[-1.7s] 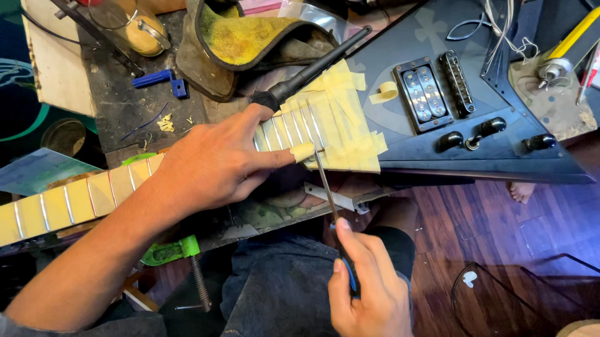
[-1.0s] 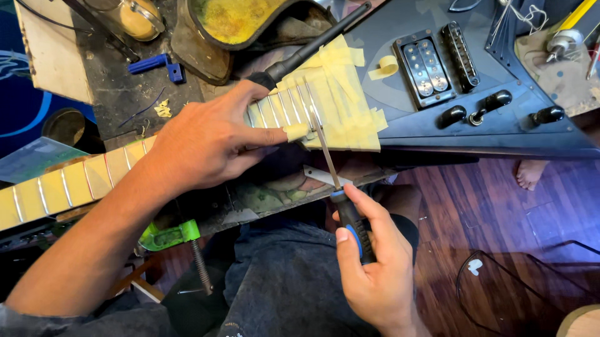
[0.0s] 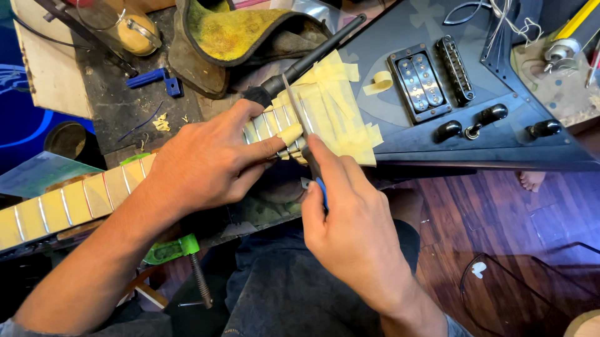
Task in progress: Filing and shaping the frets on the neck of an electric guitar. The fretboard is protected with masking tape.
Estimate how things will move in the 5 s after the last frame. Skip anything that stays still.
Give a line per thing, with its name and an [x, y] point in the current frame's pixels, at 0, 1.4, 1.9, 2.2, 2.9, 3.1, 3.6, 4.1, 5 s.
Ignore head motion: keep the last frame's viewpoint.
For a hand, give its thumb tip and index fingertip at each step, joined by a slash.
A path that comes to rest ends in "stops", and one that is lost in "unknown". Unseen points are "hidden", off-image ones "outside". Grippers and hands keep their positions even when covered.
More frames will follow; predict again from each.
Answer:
metal file with black and blue handle: [307, 140] [306, 143] [309, 142] [319, 178] [316, 163] [336, 224] [363, 197] [342, 221] [314, 173]
left hand: [265, 164]/[284, 139] [266, 172]/[279, 133] [268, 169]/[283, 137] [266, 171]/[287, 148] [261, 169]/[297, 149] [263, 170]/[294, 152] [274, 168]/[280, 118] [263, 169]/[279, 157] [258, 160]/[293, 139]
right hand: [318, 193]/[315, 142] [317, 193]/[319, 145] [321, 194]/[322, 142] [330, 218]/[329, 171] [329, 211]/[332, 165] [346, 258]/[346, 213] [362, 241]/[374, 195] [352, 266]/[349, 228] [327, 224]/[324, 179]

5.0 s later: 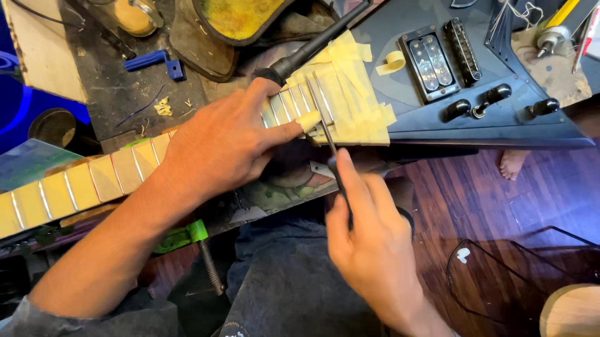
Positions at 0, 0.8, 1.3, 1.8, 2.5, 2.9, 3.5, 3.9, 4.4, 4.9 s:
metal file with black and blue handle: [333, 154] [330, 144] [341, 172] [335, 157] [341, 178] [340, 174] [320, 119] [324, 123] [323, 135] [330, 147]
left hand: [272, 144]/[308, 123] [271, 146]/[300, 122] [271, 145]/[297, 118] [272, 143]/[295, 119] [276, 143]/[294, 119] [279, 142]/[292, 120] [277, 146]/[292, 123] [280, 147]/[297, 122] [275, 149]/[293, 130] [266, 145]/[302, 129]
right hand: [345, 205]/[344, 160] [340, 203]/[339, 153] [349, 218]/[343, 172] [341, 200]/[342, 155] [349, 220]/[344, 173] [349, 218]/[337, 174] [326, 186]/[326, 132] [331, 180]/[331, 133] [332, 192]/[329, 141] [339, 201]/[329, 159]

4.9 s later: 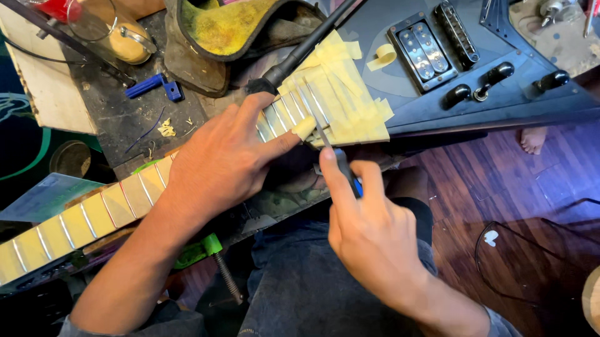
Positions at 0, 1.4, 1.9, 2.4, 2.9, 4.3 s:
metal file with black and blue handle: [329, 148] [329, 159] [350, 191] [353, 192] [345, 178] [346, 180]
right hand: [344, 201]/[328, 161] [343, 206]/[334, 159] [363, 236]/[357, 197] [367, 229]/[360, 190] [356, 218]/[352, 172] [360, 226]/[352, 186]

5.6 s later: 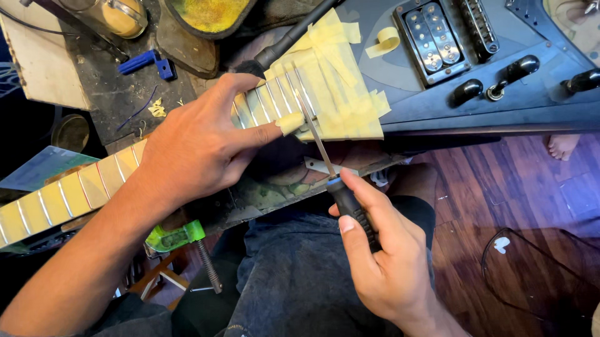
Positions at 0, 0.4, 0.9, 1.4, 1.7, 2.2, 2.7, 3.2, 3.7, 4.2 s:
metal file with black and blue handle: [333, 176] [311, 134] [301, 114] [303, 121] [325, 166] [327, 170] [329, 170] [332, 181] [332, 144] [595, 334]
right hand: [350, 219]/[350, 173] [326, 189]/[318, 144] [321, 171]/[311, 121] [322, 165]/[315, 115] [346, 206]/[340, 160] [343, 214]/[340, 168] [349, 214]/[344, 166] [348, 223]/[345, 173] [349, 198]/[350, 138] [550, 252]/[465, 307]

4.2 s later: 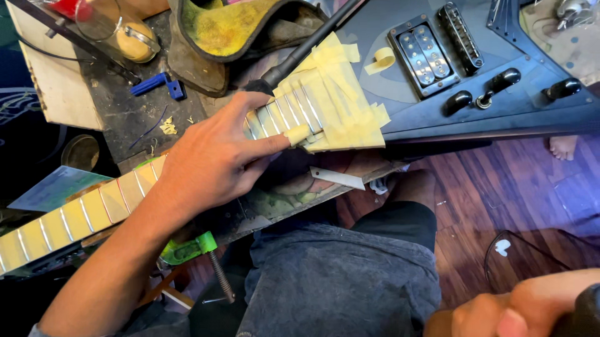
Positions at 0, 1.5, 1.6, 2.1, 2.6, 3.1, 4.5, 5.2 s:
metal file with black and blue handle: [587, 309] [336, 191] [323, 154] [354, 177] [343, 198] [328, 166] [322, 152] [335, 195]
right hand: [542, 240]/[471, 295] [347, 223]/[345, 177] [340, 207]/[337, 159] [360, 224]/[362, 174] [358, 241]/[356, 191] [343, 215]/[342, 166] [343, 204]/[339, 152] [353, 245]/[341, 202]

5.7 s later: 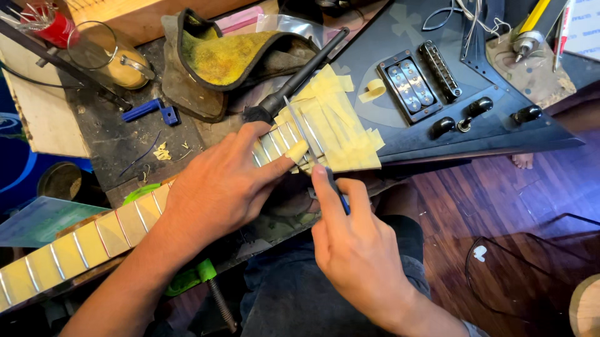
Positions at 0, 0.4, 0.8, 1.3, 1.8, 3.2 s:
metal file with black and blue handle: [317, 164] [321, 172] [334, 197] [338, 207] [325, 180] [398, 213]
left hand: [277, 180]/[287, 161] [273, 182]/[290, 163] [272, 182]/[292, 162] [270, 184]/[290, 168] [269, 183]/[290, 162] [273, 181]/[267, 136]
right hand: [332, 221]/[322, 176] [339, 226]/[333, 181] [349, 235]/[343, 190] [352, 257]/[340, 218] [336, 238]/[328, 190] [402, 256]/[411, 217]

